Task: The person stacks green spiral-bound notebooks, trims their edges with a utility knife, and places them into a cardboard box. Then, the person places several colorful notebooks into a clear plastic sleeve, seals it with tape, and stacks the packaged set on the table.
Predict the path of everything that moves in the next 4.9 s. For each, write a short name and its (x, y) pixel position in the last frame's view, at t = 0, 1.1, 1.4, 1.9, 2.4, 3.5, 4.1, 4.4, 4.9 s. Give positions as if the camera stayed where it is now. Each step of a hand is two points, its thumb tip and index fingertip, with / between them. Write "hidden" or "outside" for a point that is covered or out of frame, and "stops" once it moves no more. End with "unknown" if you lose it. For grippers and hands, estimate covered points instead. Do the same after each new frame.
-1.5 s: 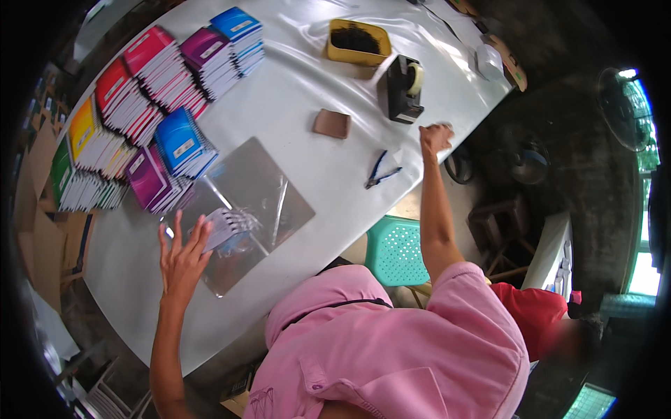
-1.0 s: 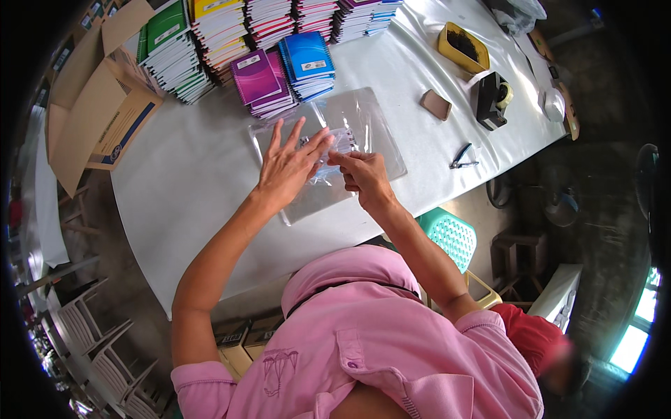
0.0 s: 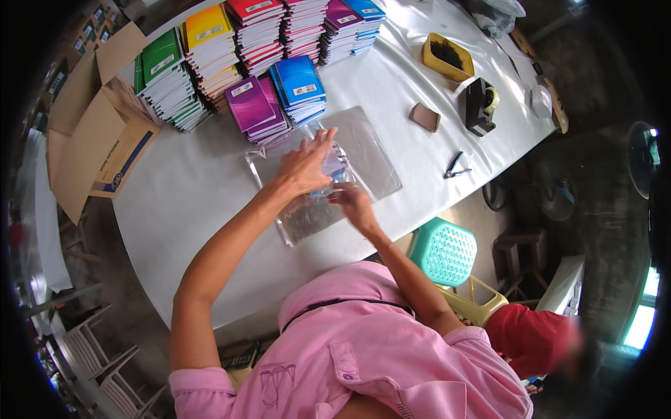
plastic-wrapped notebook pack with purple cover: (329, 168) (326, 179) (324, 180) (319, 178) (323, 182) (323, 179) (320, 175) (321, 177) (325, 185)
left hand: (328, 180)/(332, 126) (298, 165)/(284, 135) (283, 195)/(266, 170) (313, 202)/(313, 177) (308, 212)/(306, 180) (308, 205)/(313, 181) (316, 184)/(309, 153) (311, 181)/(318, 163) (306, 208)/(322, 178)
right hand: (338, 192)/(337, 181) (355, 179)/(346, 177) (371, 180)/(365, 157) (334, 196)/(328, 174) (356, 187)/(341, 160) (339, 196)/(332, 177) (327, 174)/(328, 154) (331, 178)/(327, 170) (408, 146)/(401, 132)

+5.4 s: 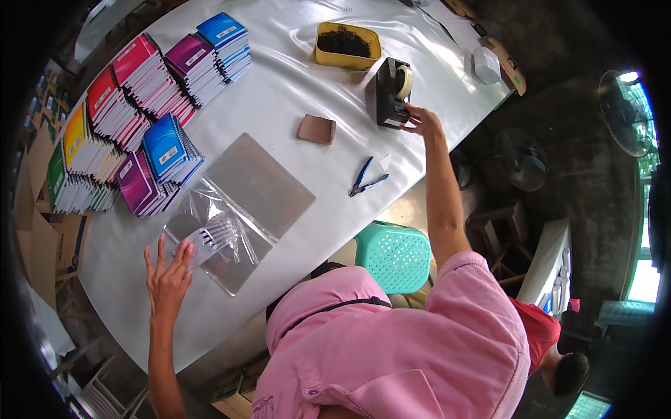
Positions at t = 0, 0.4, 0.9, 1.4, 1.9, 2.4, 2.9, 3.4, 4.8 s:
plastic-wrapped notebook pack with purple cover: (208, 240) (207, 242) (203, 251) (203, 252) (202, 272) (106, 294) stops
left hand: (186, 275)/(189, 245) (186, 270)/(190, 241) (197, 267)/(197, 243) (207, 252)/(210, 229) (218, 247)/(209, 229) (232, 245)/(216, 225) (225, 246)/(219, 228) (255, 217)/(244, 193) (135, 157)/(147, 141)
right hand: (406, 102)/(404, 106) (412, 132)/(419, 136) (209, 258)/(223, 267) (229, 249)/(241, 258) (202, 275)/(212, 259) (114, 292)/(126, 265) (240, 201)/(233, 178) (262, 196)/(250, 191) (150, 56)/(172, 43)

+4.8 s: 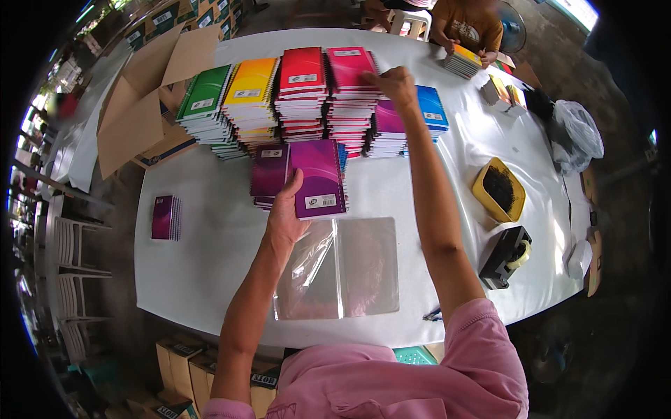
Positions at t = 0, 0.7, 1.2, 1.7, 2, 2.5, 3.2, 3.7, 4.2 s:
bunch of assorted colorful spiral notebooks: (317, 178) (267, 180) (255, 198) (223, 213) (233, 201) (258, 173) (243, 190) (211, 185) (215, 183)
left hand: (298, 168)/(316, 163) (241, 184)/(256, 171) (231, 198)/(251, 189) (197, 206)/(221, 204) (224, 196)/(240, 189) (222, 159)/(255, 151) (206, 174)/(243, 166) (194, 191)/(208, 181) (202, 187)/(213, 177)
right hand: (359, 79)/(381, 81) (330, 170)/(352, 164) (276, 186)/(281, 181) (280, 202)/(271, 189) (250, 213)/(238, 206) (300, 129)/(286, 121) (230, 123)/(214, 126) (226, 112)/(214, 105) (230, 115)/(212, 98)

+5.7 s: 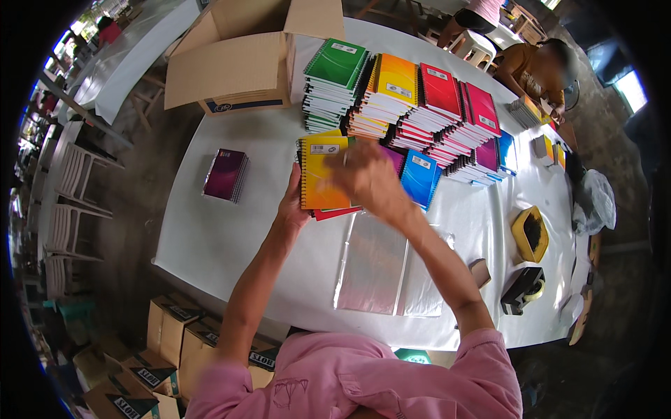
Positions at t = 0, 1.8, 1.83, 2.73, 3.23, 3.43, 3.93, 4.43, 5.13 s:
bunch of assorted colorful spiral notebooks: (326, 174) (419, 207) (420, 209) (424, 244) (413, 269) (404, 269) (403, 265) (403, 268) (403, 261)
left hand: (292, 162)/(321, 157) (383, 200)/(403, 205) (384, 201)/(402, 204) (409, 240)/(412, 217) (400, 293)/(407, 231) (391, 285)/(387, 231) (387, 278)/(389, 236) (381, 278)/(385, 244) (392, 257)/(386, 250)
right hand: (333, 183)/(330, 166) (424, 247)/(423, 225) (433, 239)/(436, 218) (434, 266)/(439, 251) (403, 289)/(422, 254) (393, 288)/(415, 251) (392, 283)/(419, 250) (395, 287)/(418, 252) (410, 265)/(415, 267)

